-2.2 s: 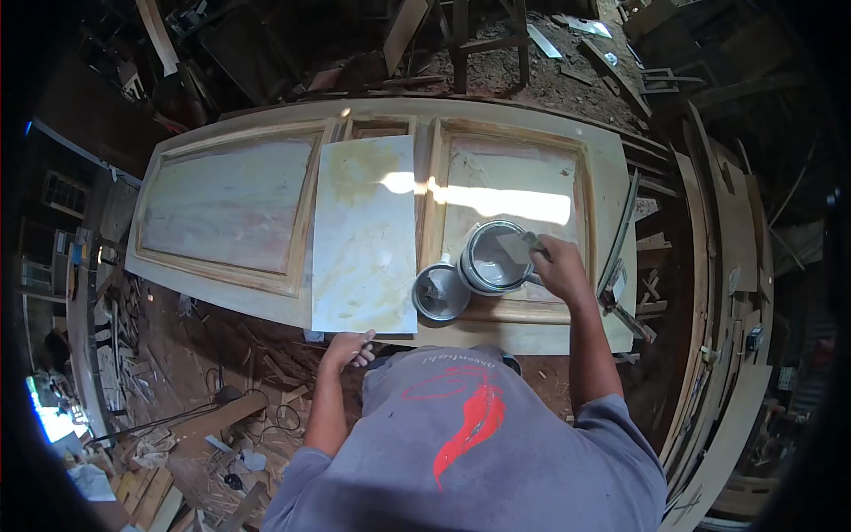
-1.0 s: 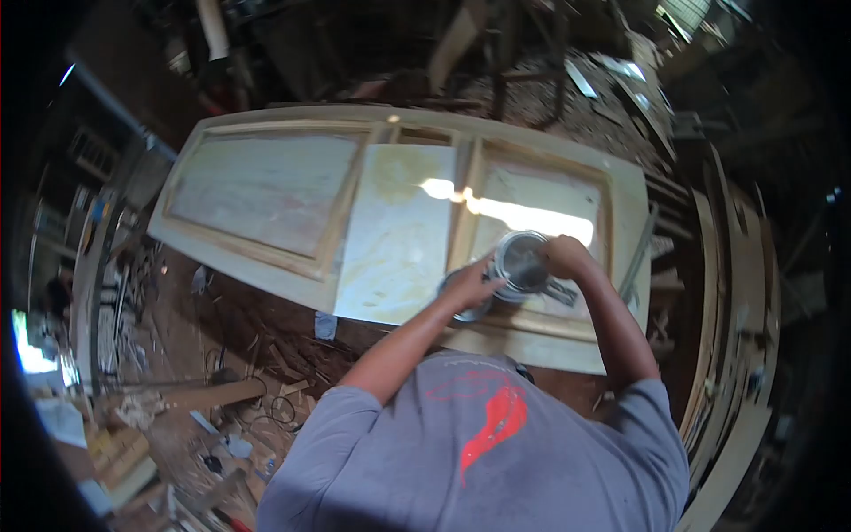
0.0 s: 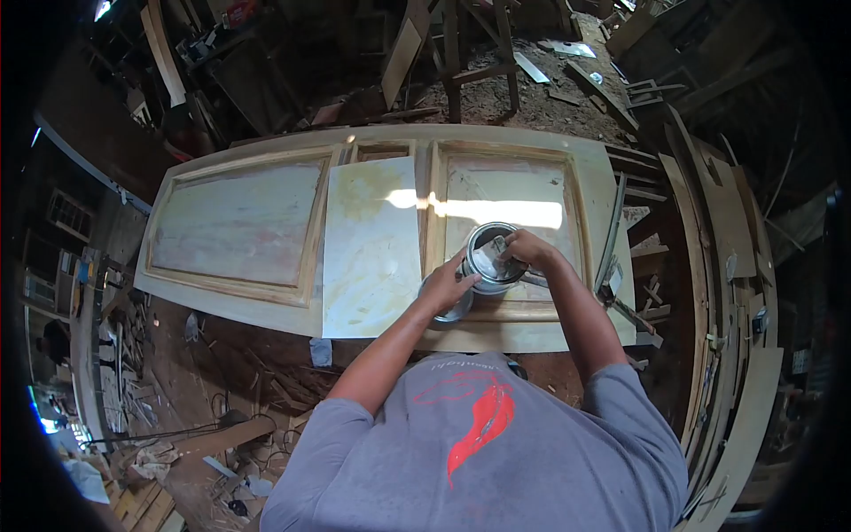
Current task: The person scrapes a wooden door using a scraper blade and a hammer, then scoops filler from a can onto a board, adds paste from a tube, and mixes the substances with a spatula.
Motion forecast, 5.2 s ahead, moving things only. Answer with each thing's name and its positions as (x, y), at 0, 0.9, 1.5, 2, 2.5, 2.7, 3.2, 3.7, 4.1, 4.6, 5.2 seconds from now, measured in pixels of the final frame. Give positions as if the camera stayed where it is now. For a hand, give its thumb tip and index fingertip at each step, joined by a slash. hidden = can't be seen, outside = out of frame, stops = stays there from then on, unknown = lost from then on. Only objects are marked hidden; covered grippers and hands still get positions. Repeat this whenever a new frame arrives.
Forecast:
white mixing board: (372, 246) (372, 249) (365, 229) (411, 221) (430, 224) (433, 221) (429, 221) (427, 224) (386, 235) (398, 233) (399, 228)
green-handled scraper blade: (495, 251) (495, 252) (495, 253) (520, 245) (509, 229) (452, 236) (448, 279) (522, 239) (508, 249) (496, 258) (499, 258)
left hand: (478, 280)/(463, 250) (333, 308)/(335, 308) (311, 292)/(321, 292) (351, 282)/(362, 280) (371, 281)/(380, 280) (377, 281)/(383, 277) (376, 283)/(385, 282) (366, 282)/(375, 280) (335, 301)/(343, 296) (353, 300)/(360, 295) (352, 295)/(358, 291)
right hand: (499, 257)/(502, 257) (494, 250)/(497, 251) (504, 254)/(506, 254) (533, 249)/(532, 251) (524, 248)/(521, 243) (472, 253)/(465, 239) (482, 300)/(470, 283) (536, 249)/(540, 243) (499, 249)/(500, 250) (498, 259)/(504, 260) (504, 256)/(506, 257)

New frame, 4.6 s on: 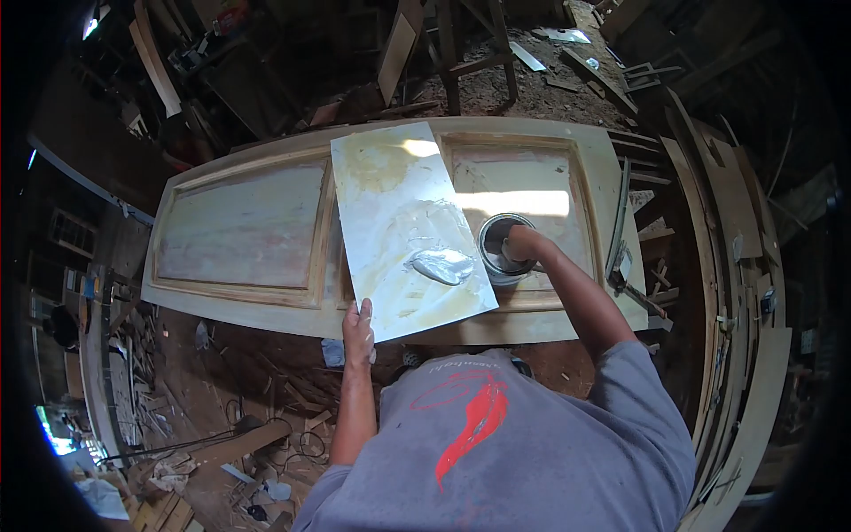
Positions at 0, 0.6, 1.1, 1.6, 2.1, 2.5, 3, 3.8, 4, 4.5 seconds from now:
white mixing board: (407, 229) (408, 224) (429, 218) (440, 219) (438, 220) (422, 228) (382, 244) stops
green-handled scraper blade: (507, 249) (509, 248) (537, 233) (482, 242) (475, 249) (457, 245) (416, 267) (390, 283) (389, 287) (399, 283)
left hand: (366, 299)/(373, 294) (365, 294)/(371, 290) (378, 285)/(386, 280) (387, 284)/(395, 282) (386, 287)/(394, 282) (365, 294)/(374, 289) (328, 299)/(337, 297) (330, 299)/(323, 303) (332, 306)/(321, 302) (331, 309)/(313, 300)
right hand: (509, 250)/(515, 250) (515, 246)/(517, 247) (552, 241)/(549, 241) (501, 263)/(497, 248) (495, 266)/(489, 250) (471, 262)/(467, 247) (414, 277)/(421, 268) (389, 298)/(390, 286) (389, 303)/(388, 289) (398, 289)/(398, 280)

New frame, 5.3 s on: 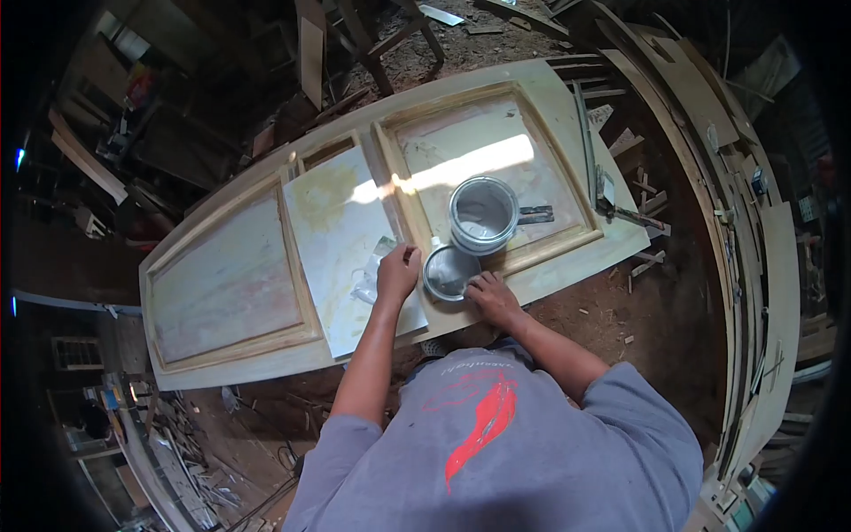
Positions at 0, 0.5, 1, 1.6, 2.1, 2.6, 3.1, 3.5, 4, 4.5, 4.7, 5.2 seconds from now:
round metal can lid: (451, 271) (537, 249) (542, 233) (532, 246) stops
white and blue paste tube: hidden (449, 275) (459, 272) (493, 467) (475, 507) (408, 429) (340, 382) (281, 345) (332, 327) (357, 319) (358, 320) (372, 328)
small white tube cap: (435, 242) (443, 250) (450, 240) (487, 447) (464, 498) (392, 395) (315, 329) (330, 294) stops
left hand: (419, 253)/(413, 255) (451, 255)/(426, 246) (458, 261)/(446, 254) (492, 451)/(484, 439) (471, 490)/(468, 477) (387, 417)/(420, 407) (319, 377)/(349, 373) (275, 344)/(281, 338) (324, 318)/(330, 322) (343, 295)/(353, 304) (347, 295)/(365, 302) (356, 304)/(375, 312)
right hand: (475, 301)/(468, 294) (570, 259)/(562, 247) (546, 245)/(541, 234) (486, 460)/(479, 448) (475, 507)/(455, 500) (402, 400)/(394, 401) (315, 332)/(311, 328) (326, 301)/(320, 296) (328, 315)/(334, 316) (358, 284)/(364, 304) (355, 298)/(368, 309) (365, 311)/(377, 317)

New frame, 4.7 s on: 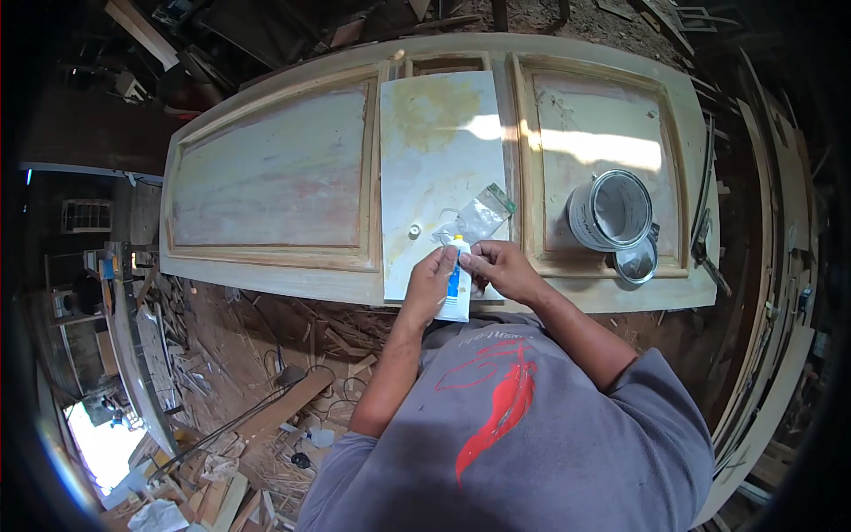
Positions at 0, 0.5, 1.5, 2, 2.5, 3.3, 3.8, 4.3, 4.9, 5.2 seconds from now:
white and blue paste tube: (455, 282) (461, 292) (436, 282) (431, 255) (429, 257) (426, 250) (425, 241) stops
left hand: (452, 249)/(466, 261) (451, 258)/(466, 272) (431, 249)/(438, 258) (442, 250)/(440, 250) (443, 250)/(437, 251) (439, 245)/(426, 251) (438, 237)/(425, 237) stops
right hand: (463, 257)/(471, 273) (463, 271)/(473, 282) (524, 215)/(526, 202) (505, 212)/(512, 192) (498, 217)/(501, 204) (497, 217)/(497, 206) (497, 215)/(498, 204) (496, 214)/(497, 204) (491, 217)/(490, 207) (501, 215)/(500, 206)

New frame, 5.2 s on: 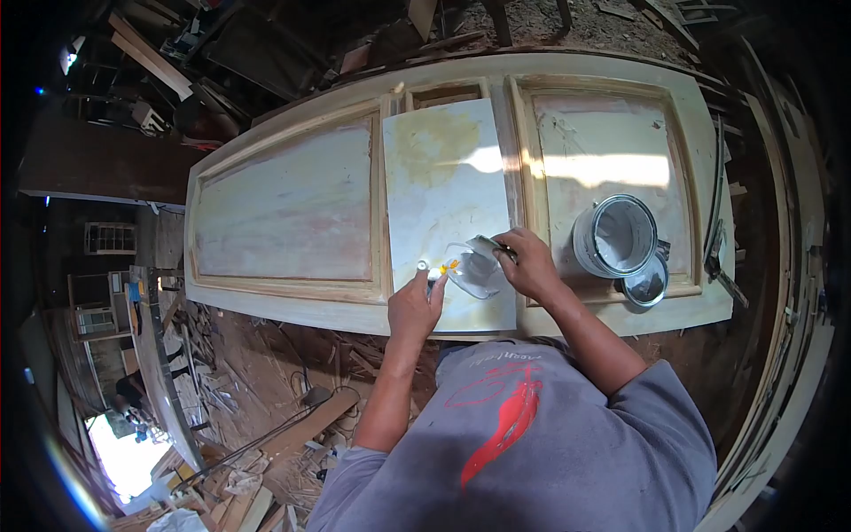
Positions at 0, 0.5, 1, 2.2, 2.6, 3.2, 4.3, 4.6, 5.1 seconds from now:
green-handled scraper blade: (487, 247) (480, 249) (465, 264) (472, 254) (473, 236) (461, 262) (457, 282) (452, 288) (443, 282)
white and blue paste tube: (432, 279) (430, 280) (430, 279) (410, 266) (407, 226) (420, 227) (412, 238) stops
left hand: (444, 279)/(430, 279) (444, 282)/(433, 286) (439, 283)/(429, 284) (411, 245)/(413, 255) (416, 230)/(403, 227) (427, 236)/(405, 208) (397, 282)/(382, 270) stops
right hand: (498, 253)/(498, 243) (498, 254)/(493, 245) (490, 269)/(475, 260) (493, 259)/(486, 251) (488, 239)/(487, 230) (480, 260)/(470, 253) (482, 296)/(465, 287) (474, 299)/(458, 290) (463, 287)/(449, 278)

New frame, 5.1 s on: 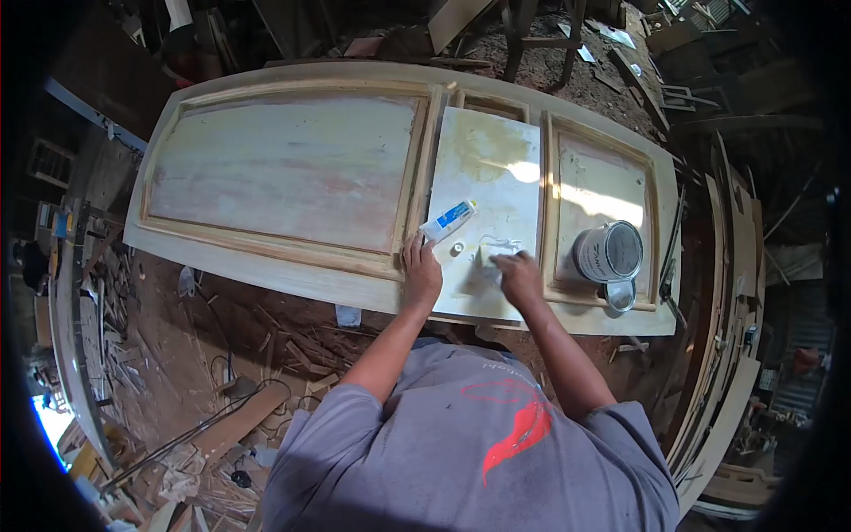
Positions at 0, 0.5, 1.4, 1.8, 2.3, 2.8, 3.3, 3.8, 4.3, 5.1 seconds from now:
green-handled scraper blade: (495, 261) (491, 269) (498, 246) (503, 244) (495, 267) (502, 252) (497, 249) (513, 248) (512, 250) (504, 252)
left hand: (432, 256)/(431, 241) (447, 266)/(433, 242) stops
right hand: (506, 268)/(493, 259) (503, 288)/(489, 277) (511, 253)/(502, 244) (514, 263)/(503, 250) (498, 284)/(487, 273) (516, 261)/(509, 258) (512, 252)/(506, 243) (528, 250)/(523, 249) (518, 268)/(517, 265) (520, 259)/(512, 251)

